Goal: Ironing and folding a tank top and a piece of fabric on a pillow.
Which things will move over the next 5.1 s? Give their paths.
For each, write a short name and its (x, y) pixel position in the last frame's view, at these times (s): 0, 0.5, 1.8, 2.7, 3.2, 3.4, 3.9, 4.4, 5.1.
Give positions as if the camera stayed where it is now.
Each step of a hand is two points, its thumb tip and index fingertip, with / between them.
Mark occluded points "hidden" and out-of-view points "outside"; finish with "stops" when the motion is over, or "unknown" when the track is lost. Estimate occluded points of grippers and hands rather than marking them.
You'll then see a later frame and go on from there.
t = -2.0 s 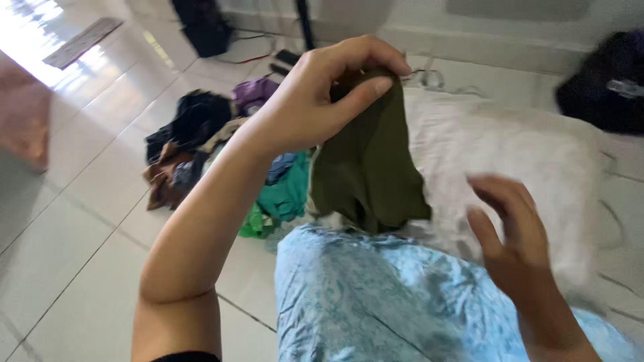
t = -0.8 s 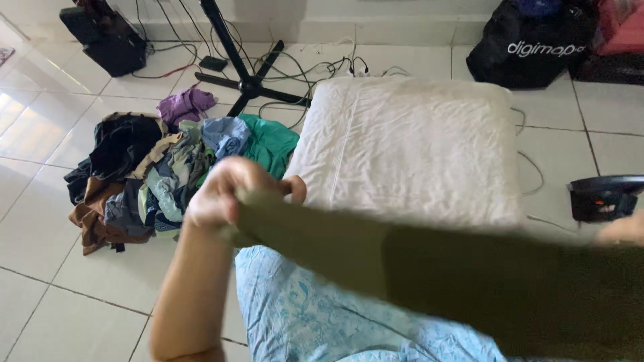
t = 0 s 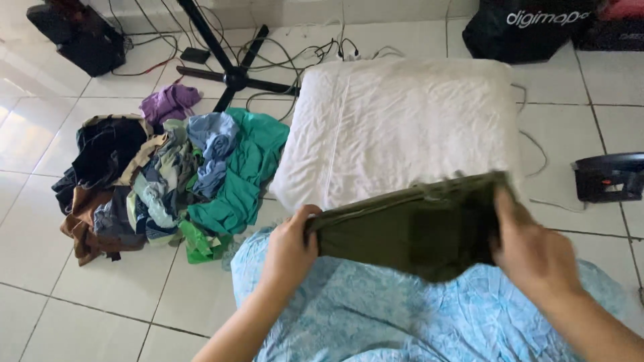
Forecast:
olive green tank top: (413, 229) (409, 264) (409, 230) (394, 245) (407, 239) (448, 210) (444, 153) (402, 130) (395, 102)
left hand: (313, 226)/(319, 210) (317, 258)/(323, 241) (294, 235)/(299, 210) (259, 217)/(267, 202) (269, 219)/(278, 203) (281, 195)/(297, 177) (295, 136)/(319, 129) (273, 127)/(276, 93) (407, 173)/(421, 159)
right hand: (501, 243)/(504, 183) (487, 244)/(492, 200) (562, 211)/(560, 195) (538, 258)/(551, 251) (546, 241)/(556, 237) (611, 185)/(629, 179) (615, 165)/(574, 161) (585, 44)/(564, 34) (467, 55)/(468, 43)

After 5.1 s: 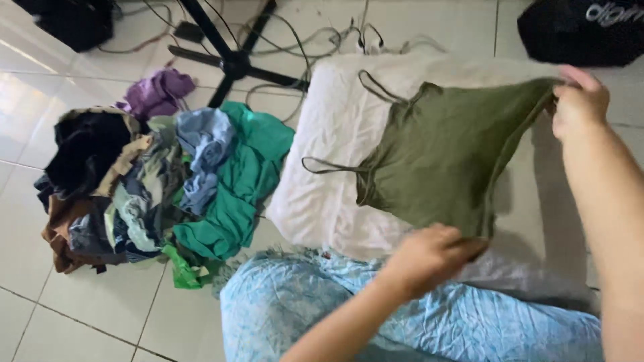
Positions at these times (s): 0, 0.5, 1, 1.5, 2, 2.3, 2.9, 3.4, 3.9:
olive green tank top: (448, 156) (459, 166) (452, 172) (447, 171) (436, 170) (440, 176) (457, 179) stops
left hand: (460, 265)/(481, 252) (390, 214)/(382, 192) (379, 215)/(369, 216) (513, 143)/(519, 136) (539, 117)/(532, 108) (533, 110)/(531, 100) (499, 161)/(509, 157) (518, 192)/(530, 163) (526, 156)/(538, 134)
right hand: (550, 83)/(554, 68) (492, 246)/(518, 226) (490, 241)/(499, 223) (501, 211)/(491, 211) (506, 217)/(508, 213) (516, 231)/(520, 217) (513, 225)/(530, 211) (502, 233)/(525, 208) (521, 237)/(537, 210)

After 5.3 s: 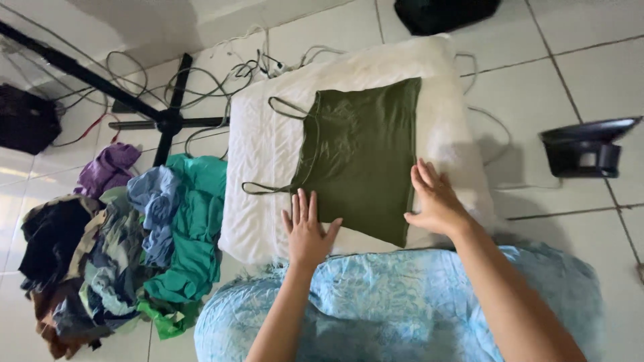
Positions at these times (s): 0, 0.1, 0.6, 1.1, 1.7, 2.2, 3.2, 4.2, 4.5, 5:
black clothes iron: (586, 148) (586, 148) (586, 148) (587, 147) (493, 118) (353, 129) (392, 106) (340, 116) (352, 173) (329, 224)
left hand: (340, 220)/(310, 192) (337, 223)/(306, 196) (406, 166)/(413, 141) (279, 198)/(275, 182) (297, 168)/(291, 168) (310, 230)/(306, 207) (306, 233)/(302, 211) (297, 220)/(290, 227) (290, 216)/(287, 224) (281, 209)/(282, 217)
right hand: (406, 217)/(413, 165) (406, 214)/(412, 164) (304, 355)/(278, 338) (575, 169)/(606, 171) (491, 118)/(525, 109) (339, 132)/(361, 113) (373, 102)/(400, 85) (325, 106)/(352, 94) (333, 165)/(358, 146) (319, 220)/(334, 198)

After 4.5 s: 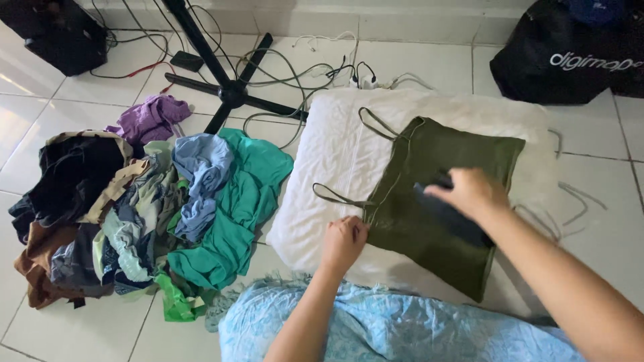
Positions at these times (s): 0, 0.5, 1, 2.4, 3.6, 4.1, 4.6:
olive green tank top: (441, 201) (441, 201) (441, 201) (445, 193) (450, 175) (453, 178) (445, 176)
black clothes iron: (455, 209) (433, 261) (432, 267) outside outside outside outside
left hand: (366, 227)/(360, 233) (356, 216)/(352, 224) (356, 213)/(352, 221) (375, 246)/(381, 235) (460, 199)/(448, 189) (503, 250)/(501, 219) (463, 255)/(470, 232)
right hand: (427, 193)/(452, 184) (401, 243)/(418, 225) (398, 248)/(417, 232) outside outside outside outside

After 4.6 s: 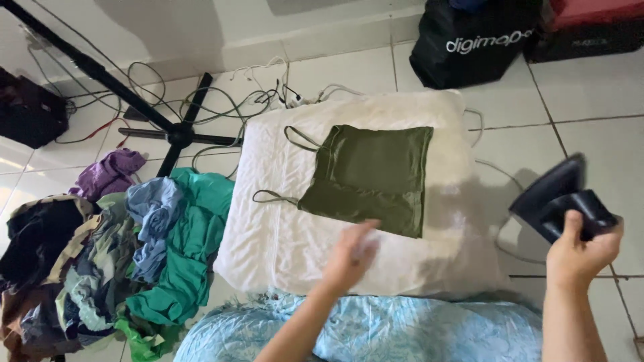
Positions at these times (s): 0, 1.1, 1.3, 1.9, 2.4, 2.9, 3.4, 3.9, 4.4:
olive green tank top: (368, 179) (368, 179) (368, 179) (368, 179) (368, 179) (368, 179) (359, 185) (358, 198) (357, 197)
black clothes iron: (562, 204) (355, 210) (346, 203) (353, 208) (439, 207) (530, 195) (560, 205) stops
left hand: (373, 246)/(374, 223) (293, 228)/(279, 205) (291, 228)/(277, 206) (277, 228)/(274, 216) (277, 228)/(274, 214) (357, 201)/(359, 183) (331, 138)/(339, 131) (314, 189)/(328, 178) (377, 167)/(368, 146)
right hand: (580, 223)/(591, 221) (330, 207)/(349, 185) (320, 193)/(343, 176) (327, 211)/(342, 190) (418, 197)/(448, 191) (544, 201)/(549, 205) (587, 202)/(591, 207) (579, 204)/(582, 210) (580, 209)/(581, 216)

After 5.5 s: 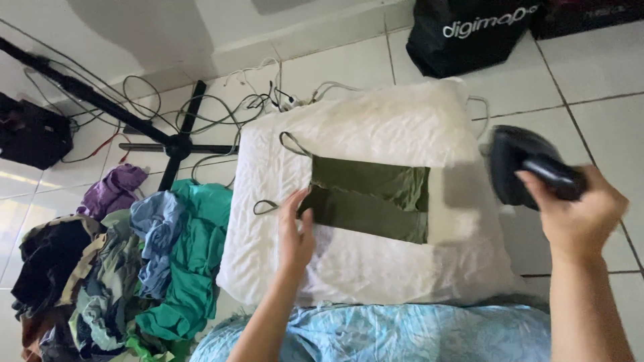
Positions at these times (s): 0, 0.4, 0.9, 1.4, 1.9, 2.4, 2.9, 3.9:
black clothes iron: (528, 168) (372, 172) (371, 174) (350, 169) (458, 173) (599, 187) (616, 186) (519, 181)
left hand: (308, 213)/(304, 193) (294, 235)/(285, 220) (296, 233)/(284, 215) (295, 234)/(283, 215) (297, 231)/(286, 217) (418, 198)/(398, 178) (439, 210)/(431, 200) (335, 192)/(327, 176)
right hand: (534, 180)/(563, 189) (348, 170)/(370, 155) (344, 171)/(367, 153) (326, 168)/(343, 151) (433, 169)/(459, 153) (619, 181)/(635, 186) outside (523, 189)/(544, 198)

